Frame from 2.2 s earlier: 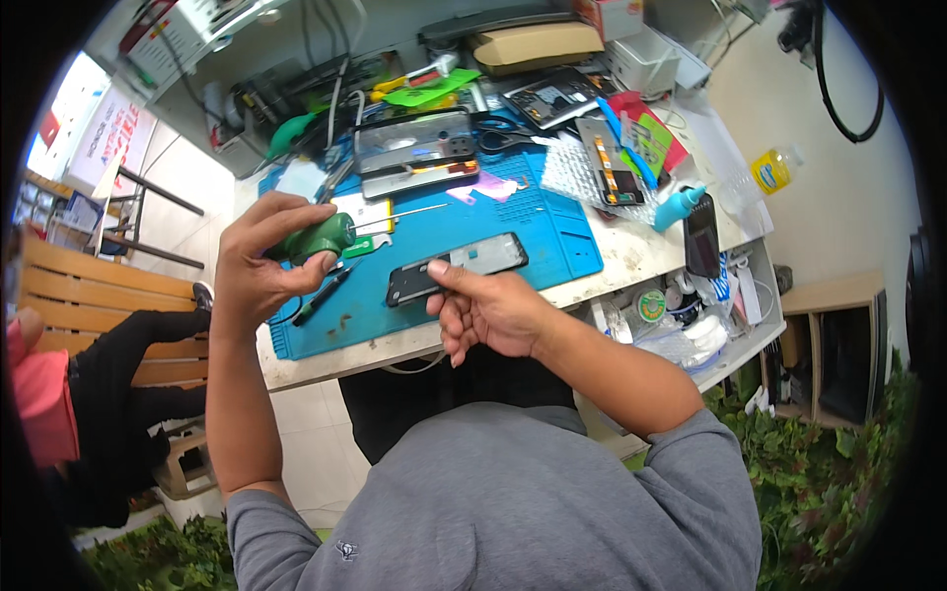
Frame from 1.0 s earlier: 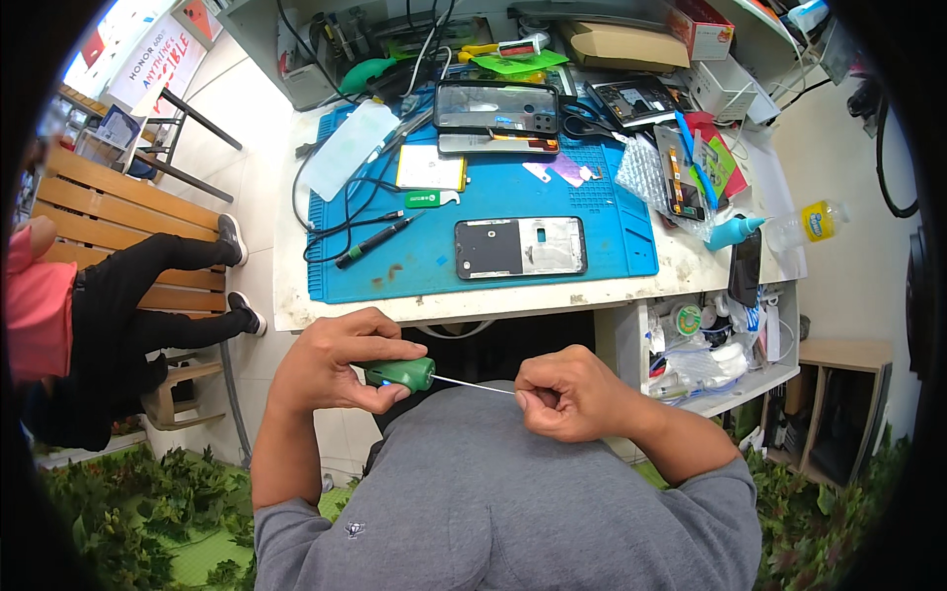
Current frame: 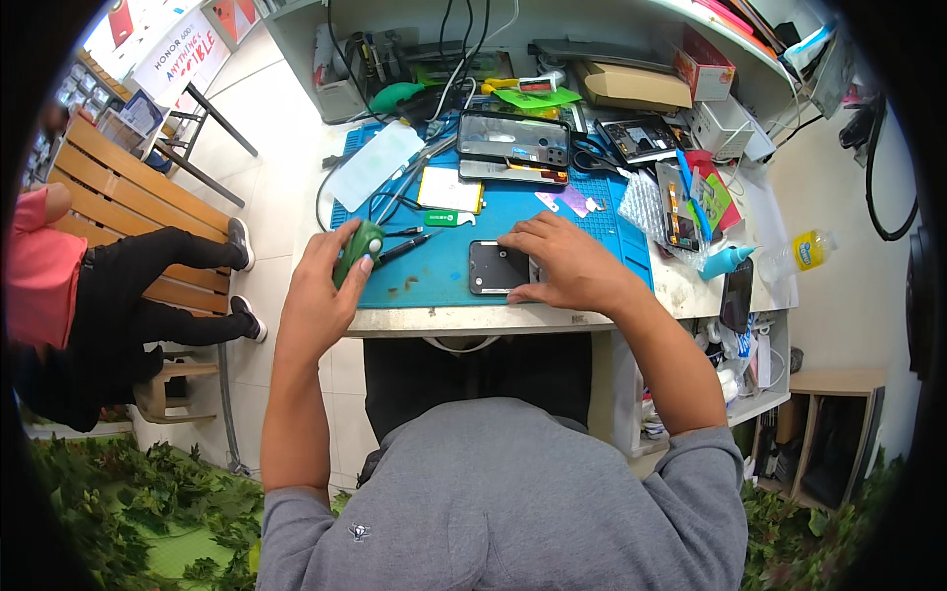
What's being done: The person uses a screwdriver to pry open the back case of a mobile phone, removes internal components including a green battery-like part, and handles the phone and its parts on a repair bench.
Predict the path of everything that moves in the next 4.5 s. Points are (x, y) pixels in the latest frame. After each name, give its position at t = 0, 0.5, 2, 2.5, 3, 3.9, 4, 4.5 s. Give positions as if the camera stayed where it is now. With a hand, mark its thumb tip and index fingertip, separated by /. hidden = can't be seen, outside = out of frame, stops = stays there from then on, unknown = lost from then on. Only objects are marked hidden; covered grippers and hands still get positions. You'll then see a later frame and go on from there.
opened phone chassis: (515, 267) (554, 212) (531, 225) (531, 230) (527, 232) (538, 230) (549, 235) (571, 232)
green electric screwdriver tool: (360, 250) (381, 206) (380, 216) stops
left hand: (367, 259)/(357, 221) (389, 216)/(375, 187) (465, 156)/(466, 132) (501, 178)/(472, 145) (496, 186)/(470, 153) (487, 221)/(488, 176) (485, 234)/(491, 182) (498, 169)/(509, 145)
right hand: (514, 299)/(505, 244) (578, 185)/(531, 181) (550, 200)/(507, 187) (545, 204)/(503, 194) (532, 211)/(506, 205) (542, 256)/(526, 184) (550, 265)/(534, 183) (566, 262)/(575, 191)

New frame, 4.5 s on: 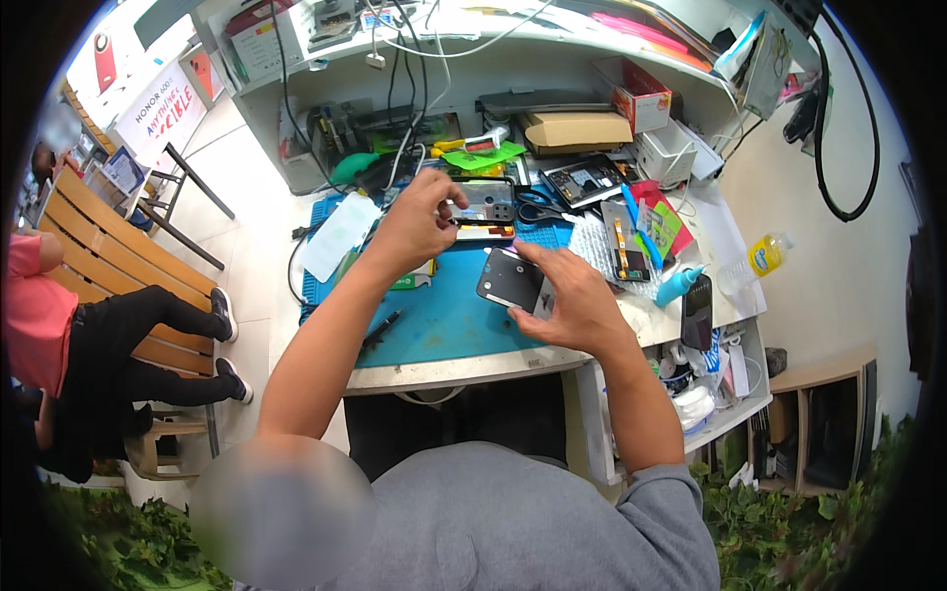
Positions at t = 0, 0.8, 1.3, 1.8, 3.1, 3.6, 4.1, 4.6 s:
opened phone chassis: (519, 284) (513, 302) (489, 308) (489, 311) (491, 312) (505, 314) stops
blue and white toothbrush: hidden hidden hidden (380, 200) (394, 125) (290, 254) (364, 287) (424, 302)
light blue squeeze bottle: (676, 285) (676, 285) (676, 285) (676, 285) (676, 285) (676, 285) (674, 282) (563, 271)
left hand: (451, 230)/(459, 207) (381, 208)/(385, 194) (319, 275)/(313, 265) (369, 196)/(375, 190) (362, 104)/(357, 88) (280, 247)/(293, 218) (361, 286)/(378, 273) (429, 310)/(428, 294)
right hand: (517, 312)/(520, 244) (510, 329)/(512, 264) (494, 335)/(483, 286) (490, 336)/(482, 285) (504, 342)/(496, 296) (671, 335)/(709, 312) (664, 287)/(684, 274) (566, 291)/(561, 252)

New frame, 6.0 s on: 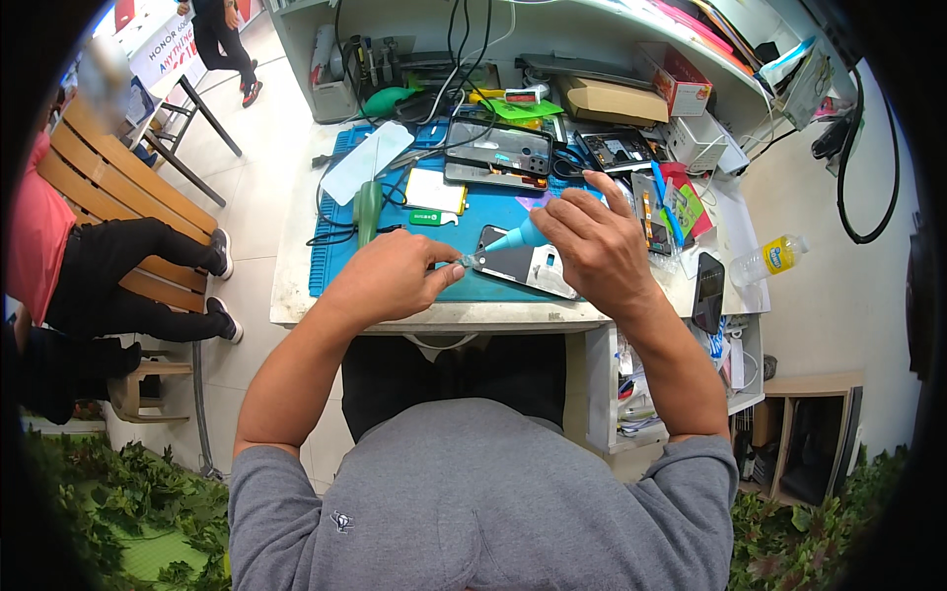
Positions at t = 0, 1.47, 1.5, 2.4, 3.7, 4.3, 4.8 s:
opened phone chassis: (530, 263) (530, 263) (530, 263) (509, 262) stops
blue and white toothbrush: (465, 262) (407, 226) (409, 225) (456, 248) (455, 257) (464, 247) (453, 257)
light blue squeeze bottle: (522, 236) (701, 282) stops
left hand: (459, 272)/(456, 264) (408, 231)/(408, 230) (410, 230)/(410, 230) (459, 253)/(449, 246) (464, 255)/(453, 251) (465, 250)/(455, 244) (452, 262)/(444, 255)
right hand: (555, 227)/(540, 215) (667, 316)/(685, 314) (644, 312)/(664, 304) (496, 292)/(522, 249) stops

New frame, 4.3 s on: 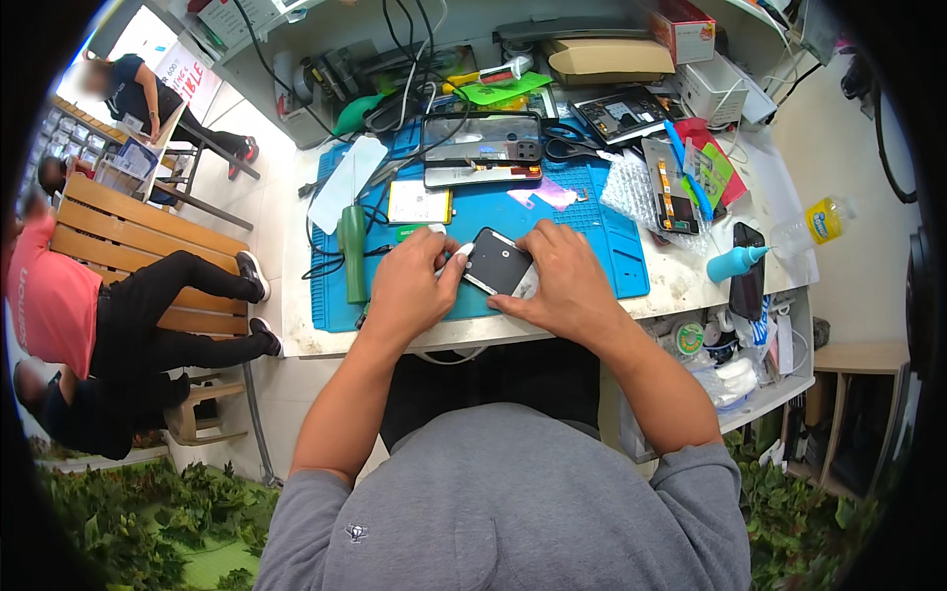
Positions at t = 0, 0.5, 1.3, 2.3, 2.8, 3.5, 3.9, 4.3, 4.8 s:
blue and white toothbrush: (460, 254) (449, 267) (448, 263) (478, 209) (438, 273) (449, 273) (452, 265) (457, 253) (453, 267)
left hand: (462, 258)/(451, 253) (448, 273)/(440, 267) (446, 268)/(438, 263) (480, 214)/(467, 209) (441, 271)/(434, 264) (448, 270)/(442, 263) (451, 270)/(443, 264) stops

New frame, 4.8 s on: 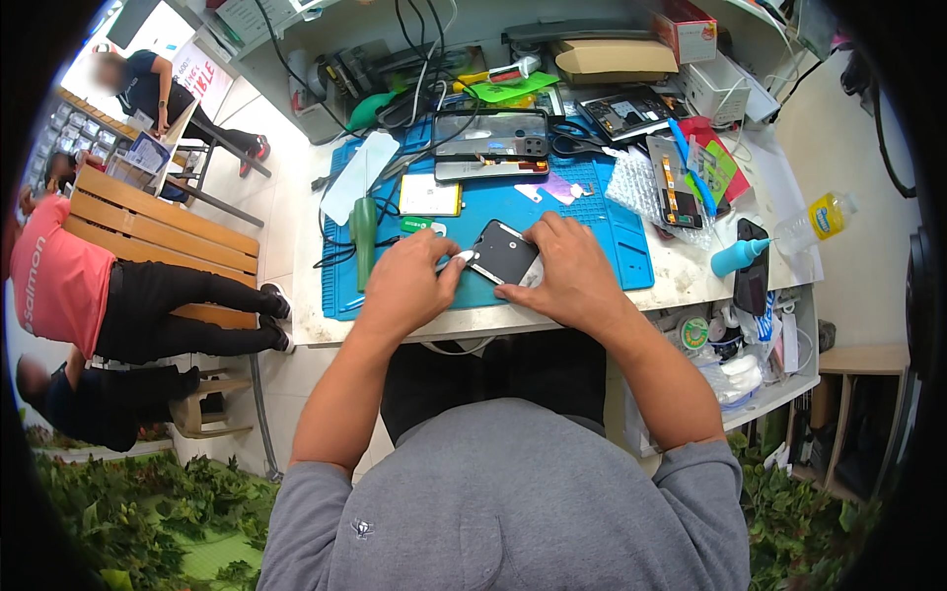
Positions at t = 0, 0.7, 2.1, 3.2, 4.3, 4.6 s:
opened phone chassis: (513, 259) (513, 257) (533, 275) (521, 263) (528, 266) (529, 265)
blue and white toothbrush: (462, 259) (460, 272) (517, 277) (425, 242) (466, 286) (464, 283)
left hand: (464, 258)/(452, 253) (459, 272)/(449, 265) (522, 289)/(517, 284) (428, 248)/(424, 240) (461, 281)/(456, 269) (460, 287)/(456, 277)
right hand: (504, 292)/(530, 242) (505, 292)/(531, 241) (529, 252)/(531, 239) (512, 306)/(528, 236) (522, 364)/(507, 286) (523, 365)/(506, 288)

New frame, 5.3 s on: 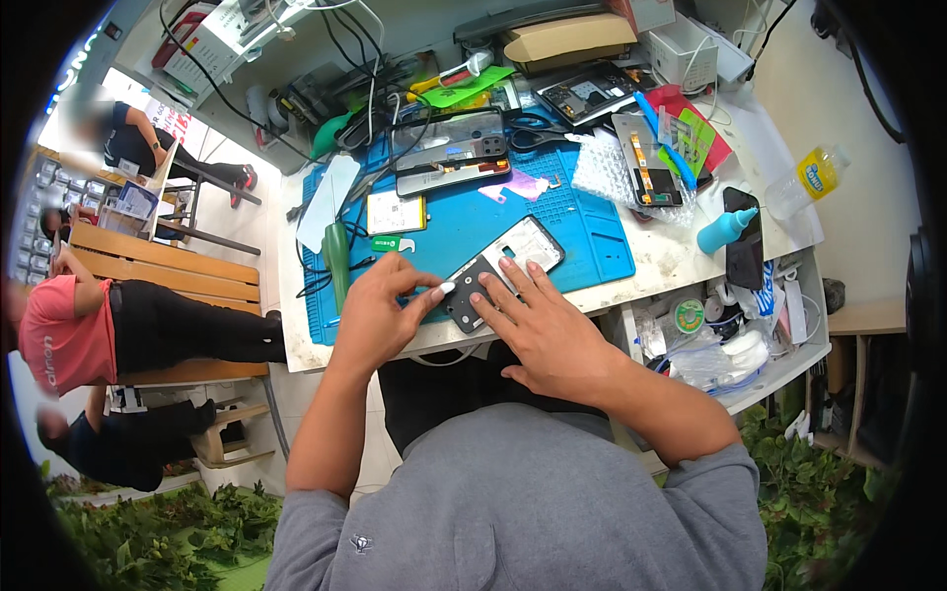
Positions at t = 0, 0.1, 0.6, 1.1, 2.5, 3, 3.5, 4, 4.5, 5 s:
blue and white toothbrush: (442, 290) (449, 281) (442, 282) (463, 259) (437, 284) (440, 287) (450, 273) (455, 274) (461, 266) (469, 256)
left hand: (445, 289)/(440, 276) (452, 283)/(447, 270) (444, 284)/(441, 274) (468, 261)/(463, 249) (436, 291)/(432, 284) (441, 290)/(437, 283) (459, 271)/(452, 263) (453, 279)/(446, 267) (457, 270)/(454, 260) (466, 261)/(459, 254)

